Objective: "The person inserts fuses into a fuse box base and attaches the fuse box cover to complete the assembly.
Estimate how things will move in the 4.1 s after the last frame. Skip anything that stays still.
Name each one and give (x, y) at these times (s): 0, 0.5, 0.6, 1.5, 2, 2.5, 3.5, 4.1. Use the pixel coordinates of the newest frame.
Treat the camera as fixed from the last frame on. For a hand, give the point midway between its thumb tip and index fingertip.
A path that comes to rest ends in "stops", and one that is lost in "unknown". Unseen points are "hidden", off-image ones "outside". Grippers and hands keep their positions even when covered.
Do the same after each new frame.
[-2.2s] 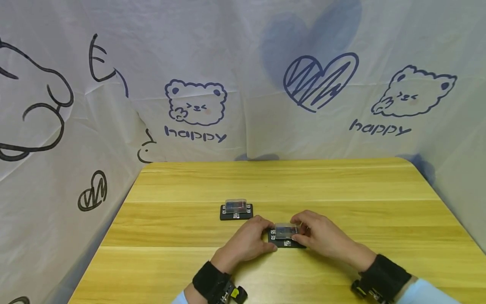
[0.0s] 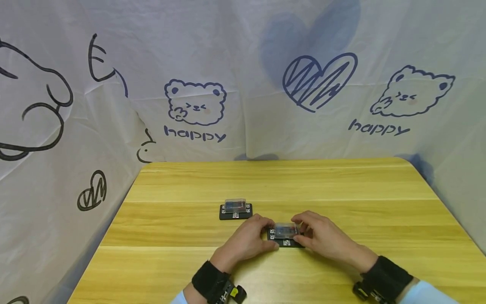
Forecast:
black fuse box base: (286, 239) (286, 240) (286, 240) (286, 239) (286, 240) (286, 240) (287, 227) hidden
clear plastic fuse box cover: (286, 231) (285, 230) (285, 230) (285, 231) (286, 231) (286, 232) (288, 219) hidden
right hand: (289, 225) (288, 226) (288, 226) (288, 226) (288, 226) (288, 228) (290, 215) unknown

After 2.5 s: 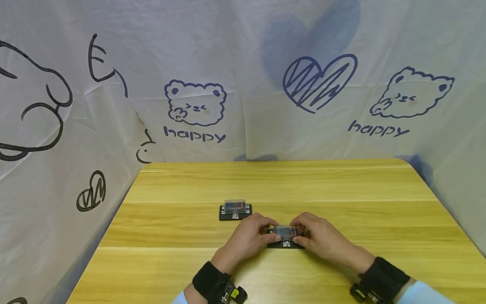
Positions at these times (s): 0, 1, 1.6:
black fuse box base: (286, 241) (287, 228) hidden
clear plastic fuse box cover: (286, 233) (288, 220) hidden
left hand: (276, 227) (269, 234) unknown
right hand: (288, 229) (290, 216) unknown

